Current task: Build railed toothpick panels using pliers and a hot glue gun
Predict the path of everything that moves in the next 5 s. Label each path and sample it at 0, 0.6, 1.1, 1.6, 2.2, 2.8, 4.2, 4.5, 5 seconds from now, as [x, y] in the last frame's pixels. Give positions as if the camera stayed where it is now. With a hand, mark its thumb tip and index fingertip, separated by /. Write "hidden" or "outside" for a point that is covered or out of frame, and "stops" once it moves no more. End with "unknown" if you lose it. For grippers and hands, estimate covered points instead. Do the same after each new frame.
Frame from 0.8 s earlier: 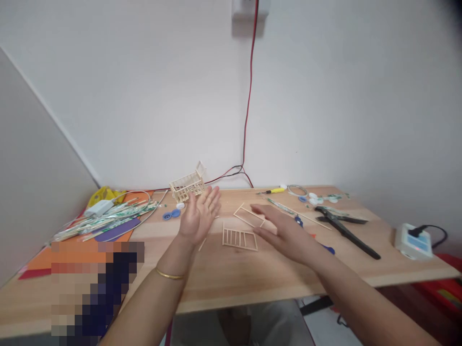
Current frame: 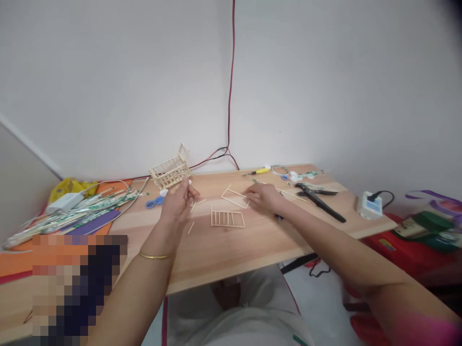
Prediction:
short wooden stick: [191, 228] [191, 228] [216, 218] [239, 210] [248, 203] [249, 204] [235, 207] [240, 205] [241, 217]
left hand: [189, 176]/[190, 194] [196, 188]/[187, 202] [193, 221]/[189, 227] [244, 215]/[238, 214] [211, 204]/[213, 205] [211, 217]/[223, 218] [237, 206]/[232, 215] [244, 204]/[240, 214] [237, 225]/[237, 205]
right hand: [248, 195]/[246, 193] [251, 206]/[249, 209] [268, 225]/[267, 230] [249, 211]/[247, 214] [251, 209]/[250, 205] [251, 209]/[250, 208] [242, 204]/[234, 204] [242, 202]/[241, 197] [241, 214]/[246, 213]

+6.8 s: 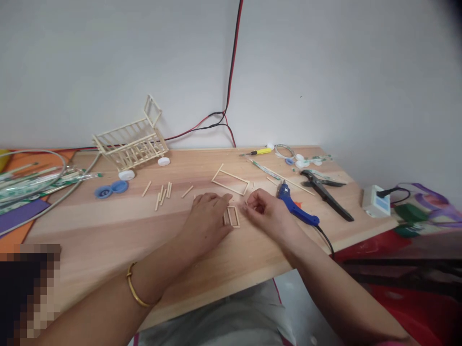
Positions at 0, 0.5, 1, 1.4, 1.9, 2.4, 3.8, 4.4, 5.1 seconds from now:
long wooden stick: [297, 185] [297, 185] [297, 185] [297, 185] [297, 185] [297, 185] [301, 156] [228, 171] [227, 176]
short wooden stick: [245, 201] [237, 207] [232, 215] hidden hidden hidden [208, 181] [227, 210] [227, 214]
railed toothpick panel: [228, 216] [231, 216] [229, 217] [226, 218] hidden hidden [222, 225] stops
left hand: [229, 225]/[232, 198] [229, 224]/[233, 199] [229, 223]/[233, 202] [229, 224]/[232, 199] [229, 228]/[230, 205] [231, 232]/[230, 204] [217, 179]/[210, 180] [233, 204]/[232, 209] [234, 208]/[232, 211]
right hand: [245, 206]/[251, 207] [245, 211]/[245, 211] [238, 215]/[239, 219] [233, 217]/[232, 220] [232, 217]/[234, 221] [234, 216]/[238, 220] [301, 163]/[297, 166] [228, 183]/[227, 181] [227, 189]/[225, 186]

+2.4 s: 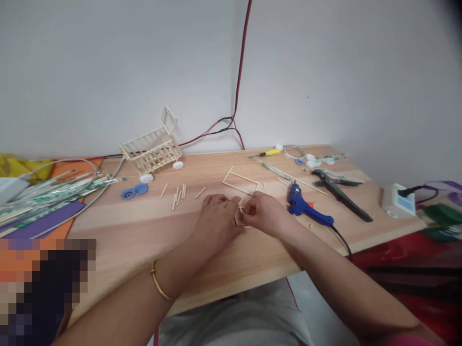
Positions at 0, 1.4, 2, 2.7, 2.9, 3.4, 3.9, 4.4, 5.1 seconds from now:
black cutting pliers: [339, 190] [339, 190] [339, 190] [339, 190] [339, 190] [339, 190] [339, 190] [320, 195] [285, 203]
long wooden stick: [310, 186] [319, 155] [247, 172] [245, 178] [234, 174] [228, 169] [225, 158] [250, 167] [257, 175]
short wooden stick: hidden [221, 181] [239, 209] [240, 212] [235, 206] [233, 206] [236, 207] [240, 208] hidden
left hand: [243, 230]/[241, 204] [229, 179]/[223, 181] [245, 202]/[244, 207] [247, 206]/[244, 209] [242, 198]/[238, 203] [239, 195]/[237, 201] [233, 193]/[231, 201] [249, 205]/[245, 212] [247, 211]/[248, 223]
right hand: [246, 215]/[249, 220] [312, 163]/[308, 166] [240, 182]/[239, 181] [239, 188]/[237, 186] [241, 201]/[238, 185] [238, 211]/[233, 205] [241, 227]/[235, 211] unknown

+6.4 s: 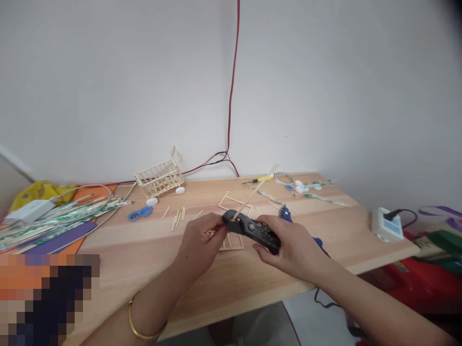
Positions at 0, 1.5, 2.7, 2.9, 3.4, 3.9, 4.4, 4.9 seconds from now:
black cutting pliers: [253, 230] [223, 219] [249, 251] [249, 256] [246, 252] [250, 258] [269, 241] [332, 220]
long wooden stick: [253, 192] [225, 185] [246, 196] [246, 197] [243, 193] [248, 198] [277, 199] [277, 199]
left hand: [225, 226]/[231, 231] [210, 212]/[212, 218] [226, 219]/[227, 228] [226, 219]/[228, 228] [224, 215]/[228, 219] [226, 216]/[229, 222] [215, 208]/[218, 210] [209, 210]/[209, 210]
right hand: [261, 243]/[256, 226] [226, 225]/[243, 229] [238, 236]/[259, 255] [238, 235]/[259, 256] [232, 234]/[254, 253] [236, 237]/[252, 257] [256, 230]/[271, 239] [306, 216]/[328, 216]

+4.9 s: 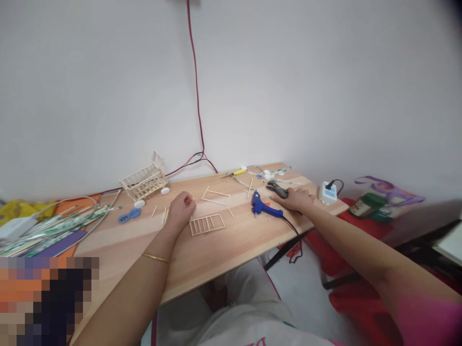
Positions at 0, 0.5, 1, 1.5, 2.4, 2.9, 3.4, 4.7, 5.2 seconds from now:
black cutting pliers: [282, 193] [278, 196] [278, 196] [278, 196] [278, 196] [278, 196] hidden [217, 208] [214, 208]
long wooden stick: [250, 187] [250, 187] [244, 180] [196, 185] [193, 185] [193, 186] [199, 184] [215, 184] [215, 184]
left hand: [192, 203]/[192, 203] [198, 209]/[200, 210] [188, 196]/[190, 197] [200, 197]/[199, 201] [198, 198]/[198, 201] [202, 201]/[201, 204] [203, 201]/[200, 203] [196, 204]/[203, 202] [193, 203]/[199, 201]
right hand: [270, 196]/[287, 194] [257, 182]/[260, 179] [235, 178]/[237, 177] [193, 188]/[199, 192] [199, 208]/[196, 202] [239, 204]/[239, 194] unknown

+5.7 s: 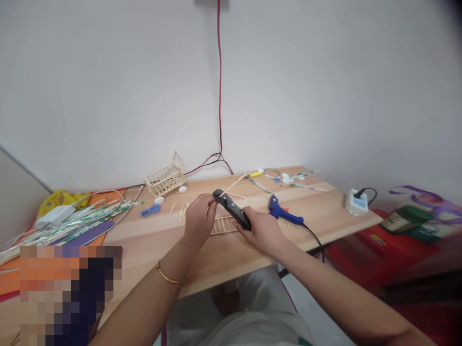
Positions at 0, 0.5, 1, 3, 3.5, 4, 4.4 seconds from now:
black cutting pliers: [232, 209] [254, 217] [268, 219] hidden [265, 214] stops
long wooden stick: [233, 185] [263, 194] stops
left hand: [216, 201]/[220, 201] [217, 199]/[220, 200] [286, 231]/[286, 255] unknown
right hand: [237, 222]/[243, 218] [247, 222]/[253, 233] [257, 210]/[259, 226] unknown

